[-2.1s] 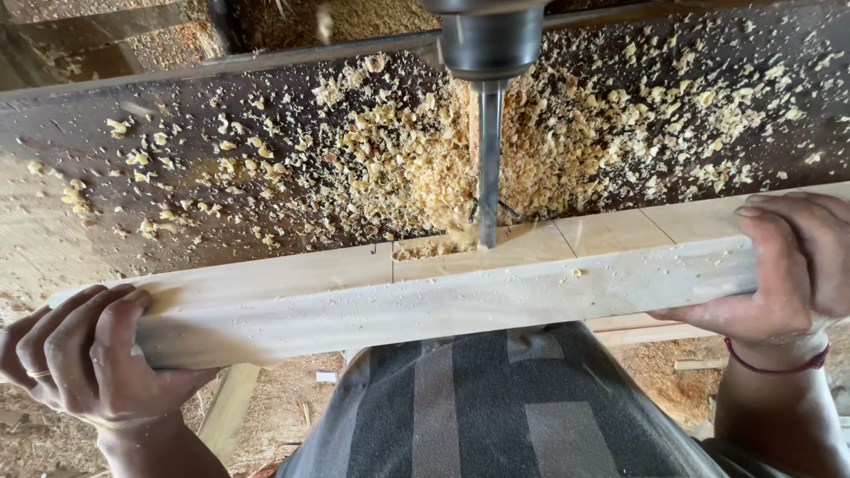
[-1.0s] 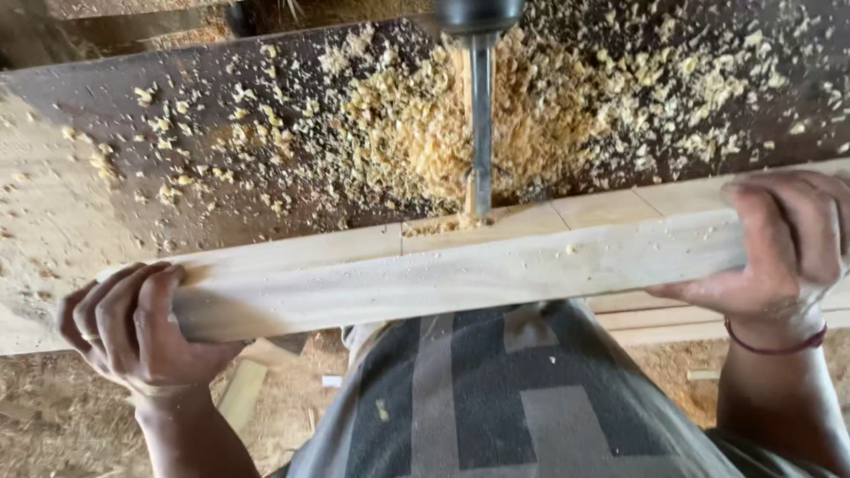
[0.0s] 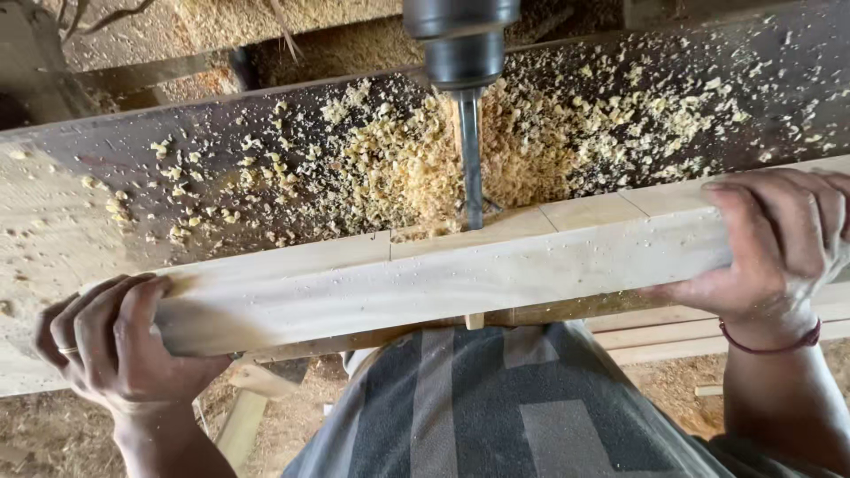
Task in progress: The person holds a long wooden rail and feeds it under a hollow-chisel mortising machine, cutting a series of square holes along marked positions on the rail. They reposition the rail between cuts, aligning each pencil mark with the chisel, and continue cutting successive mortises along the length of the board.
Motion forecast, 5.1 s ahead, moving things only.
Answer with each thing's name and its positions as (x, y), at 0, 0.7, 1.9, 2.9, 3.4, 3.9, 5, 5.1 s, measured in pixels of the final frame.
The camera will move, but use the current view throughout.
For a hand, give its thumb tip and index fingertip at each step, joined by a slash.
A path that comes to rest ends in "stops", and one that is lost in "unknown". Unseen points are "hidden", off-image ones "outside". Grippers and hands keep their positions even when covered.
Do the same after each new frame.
long pale wooden rail: (454, 274) (477, 254) (456, 294) (442, 306) (439, 290) (434, 264) (451, 287) (448, 286)
left hand: (227, 311)/(143, 270) (253, 332)/(170, 272) (242, 340)/(165, 308) (237, 351)/(160, 324) (227, 337)/(151, 309) (215, 324)/(122, 276) (242, 340)/(155, 290) (245, 340)/(154, 291)
right hand: (616, 271)/(716, 189) (632, 254)/(736, 174) (604, 282)/(708, 212) (599, 299)/(696, 229) (598, 294)/(699, 216) (602, 271)/(705, 184) (617, 279)/(710, 193) (611, 280)/(713, 199)

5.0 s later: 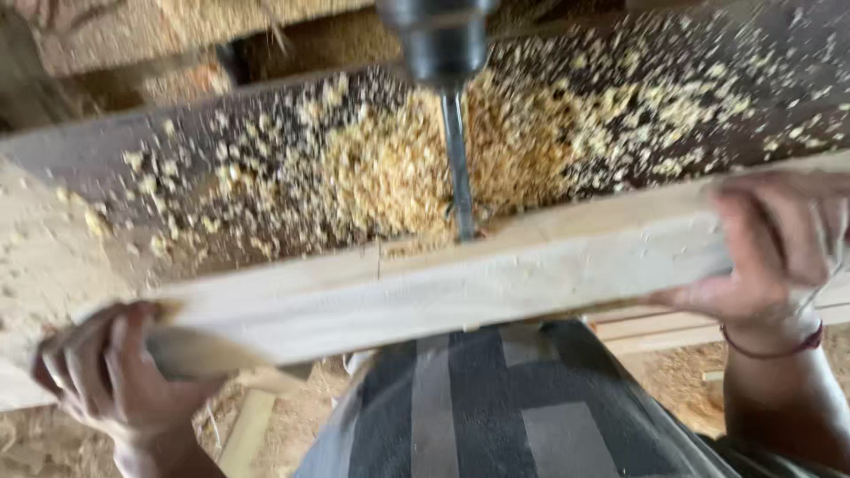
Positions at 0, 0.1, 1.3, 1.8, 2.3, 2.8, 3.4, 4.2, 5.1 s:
long pale wooden rail: (445, 288) (441, 287) (438, 305) (429, 306) (425, 301) (421, 286) (414, 257) (414, 262) (453, 257)
left hand: (232, 347)/(142, 298) (237, 346)/(141, 299) (234, 369)/(152, 333) (234, 366)/(138, 337) (221, 352)/(130, 328) (216, 336)/(117, 317) (197, 341)/(96, 288) (222, 321)/(113, 285) (233, 319)/(141, 277)
right hand: (617, 276)/(715, 184) (611, 276)/(717, 191) (599, 297)/(699, 215) (597, 293)/(693, 224) (597, 296)/(693, 219) (589, 285)/(695, 197) (597, 258)/(702, 174) (604, 267)/(703, 182) (636, 251)/(741, 162)

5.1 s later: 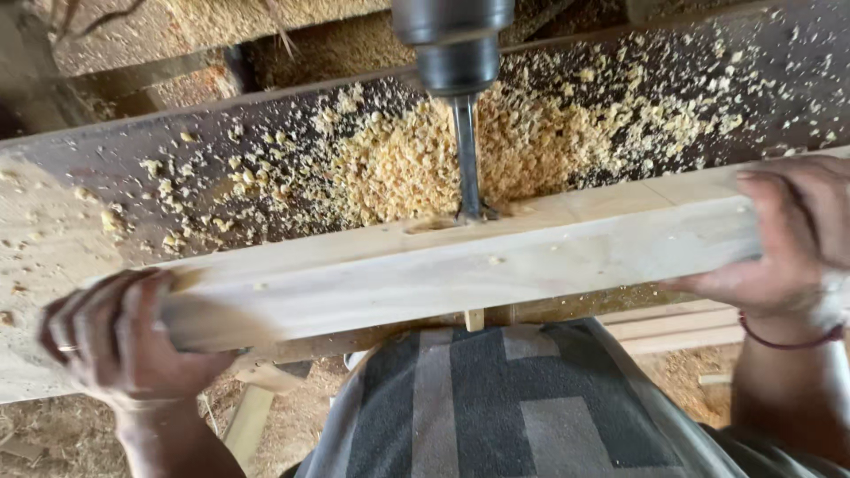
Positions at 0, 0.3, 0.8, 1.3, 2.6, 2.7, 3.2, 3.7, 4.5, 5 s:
long pale wooden rail: (458, 266) (424, 279) (424, 312) (420, 309) (410, 262) (411, 263) (419, 283) (422, 282) (431, 204) (449, 227)
left hand: (242, 322)/(154, 279) (202, 335)/(120, 303) (227, 372)/(139, 337) (219, 359)/(130, 336) (193, 305)/(94, 281) (203, 327)/(100, 284) (211, 341)/(117, 311) (208, 346)/(114, 297) (214, 248)/(133, 201) (232, 292)/(143, 239)
right hand: (634, 263)/(737, 181) (585, 284)/(693, 195) (596, 315)/(684, 238) (587, 312)/(681, 230) (589, 270)/(689, 181) (585, 273)/(687, 187) (602, 289)/(692, 205) (603, 282)/(695, 193) unknown

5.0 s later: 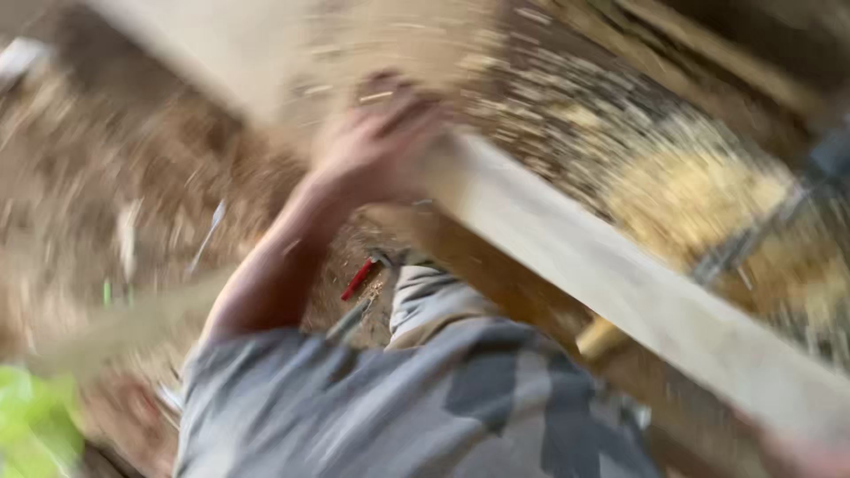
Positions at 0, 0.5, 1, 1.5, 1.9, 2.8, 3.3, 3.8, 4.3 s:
long pale wooden rail: (637, 285) (562, 325) (537, 322) (541, 316) (541, 311) (546, 303) (559, 288) (570, 273) (557, 316)
left hand: (426, 190)/(452, 110) (394, 234)/(365, 162) (352, 225)/(335, 155) (361, 220)/(346, 148) (365, 217)/(350, 146) (370, 205)/(355, 132) (376, 191)/(360, 115) (386, 170)/(361, 98) (395, 222)/(364, 153)

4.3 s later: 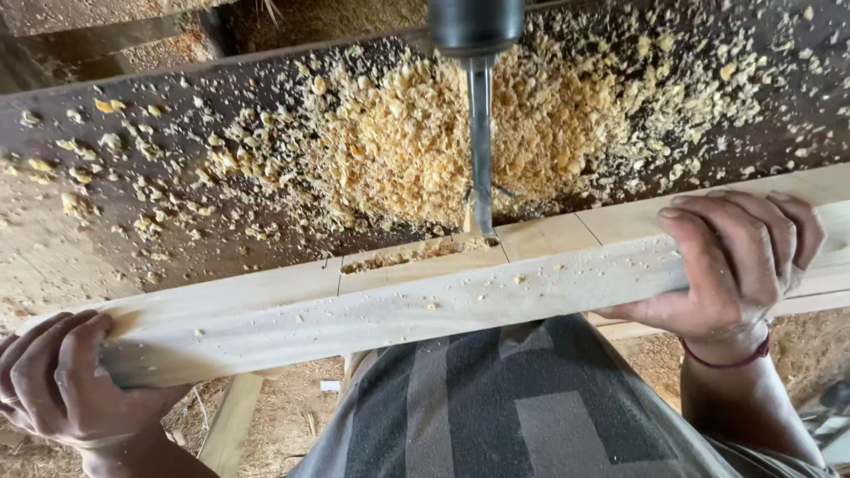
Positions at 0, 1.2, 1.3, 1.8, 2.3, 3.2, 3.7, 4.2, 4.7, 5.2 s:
long pale wooden rail: (408, 300) (405, 294) (404, 291) (404, 290) (402, 287) (389, 261) (400, 282) (397, 260) (384, 281) (424, 266)
left hand: (209, 348)/(105, 331) (203, 339)/(95, 327) (202, 337)/(94, 326) (185, 344)/(92, 325) (182, 335)/(83, 319) (176, 329)/(64, 299) (182, 332)/(69, 297) (179, 333)/(87, 312) (172, 329)/(55, 306) (196, 307)/(96, 271)
right hand: (574, 300)/(671, 223) (574, 296)/(677, 219) (574, 294)/(678, 216) (577, 294)/(681, 212) (583, 293)/(683, 206) (579, 267)/(688, 178) (584, 288)/(685, 191) (590, 281)/(694, 185) (574, 283)/(676, 195) (615, 282)/(717, 196)

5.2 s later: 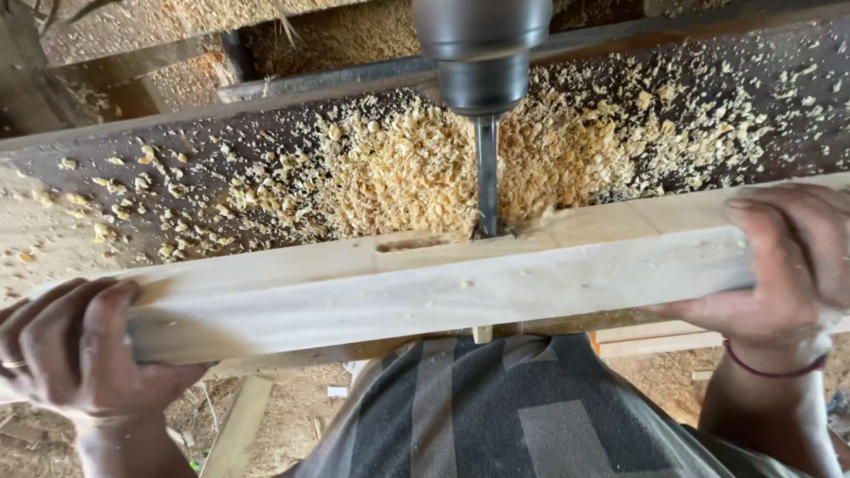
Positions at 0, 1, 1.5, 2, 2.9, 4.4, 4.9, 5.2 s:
long pale wooden rail: (434, 288) (400, 295) (417, 286) (532, 267) (406, 319) (339, 340) (338, 336) (336, 334)
left hand: (215, 324)/(124, 289) (190, 347)/(115, 303) (202, 322)/(108, 282) (299, 318)/(209, 264) (312, 357)/(228, 314) (238, 386)/(148, 345) (229, 375)/(142, 340) (229, 374)/(138, 335)
right hand: (625, 305)/(727, 223) (579, 315)/(679, 225) (611, 314)/(717, 214) (695, 296)/(785, 202) (574, 341)/(649, 250) (621, 309)/(734, 244) (625, 316)/(738, 244) (630, 314)/(738, 241)

